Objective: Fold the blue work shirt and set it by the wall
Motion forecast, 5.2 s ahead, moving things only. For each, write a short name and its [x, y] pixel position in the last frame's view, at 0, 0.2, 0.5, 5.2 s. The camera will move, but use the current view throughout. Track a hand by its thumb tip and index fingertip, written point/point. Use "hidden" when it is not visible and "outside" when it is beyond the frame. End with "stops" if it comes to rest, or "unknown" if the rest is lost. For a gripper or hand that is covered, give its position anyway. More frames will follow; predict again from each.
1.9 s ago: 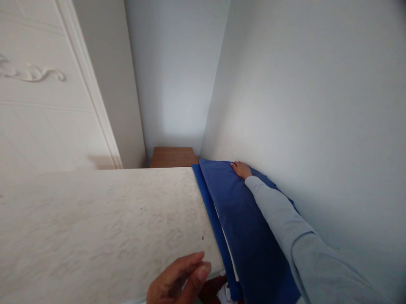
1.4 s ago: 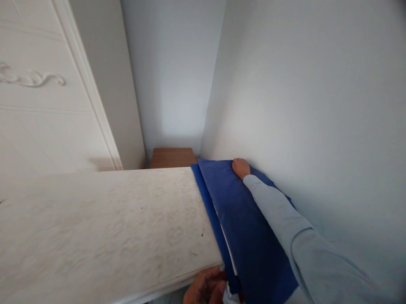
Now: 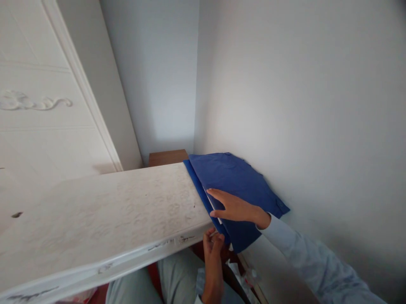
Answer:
left hand: [222, 232]/[218, 230] [228, 225]/[226, 221] [232, 224]/[228, 220] unknown
right hand: [211, 215]/[206, 192] [223, 223]/[214, 205] [229, 246]/[217, 219] [243, 167]/[243, 163]

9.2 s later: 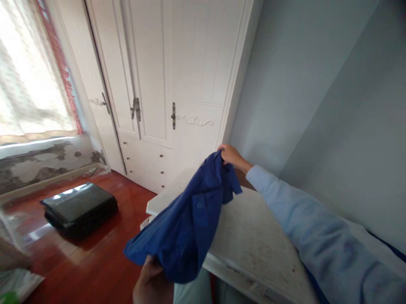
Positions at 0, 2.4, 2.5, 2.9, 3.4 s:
navy work jacket with neon stripes: [189, 220] [178, 212] [177, 212] [174, 211] [173, 214]
right hand: [221, 154]/[217, 152] [205, 172]/[204, 165] [199, 173]/[194, 167] [185, 183]/[182, 181] [184, 186]/[182, 187]

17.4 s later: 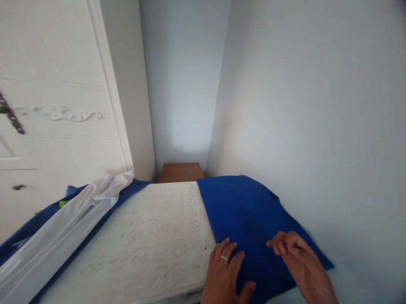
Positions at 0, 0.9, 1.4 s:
bright blue work shirt: [254, 221] [260, 236] [251, 234]
left hand: [249, 280]/[244, 254] [230, 234]/[228, 231] [210, 237]/[213, 232]
right hand: [289, 242]/[291, 256] [334, 265]/[326, 259] [278, 257]/[276, 250]

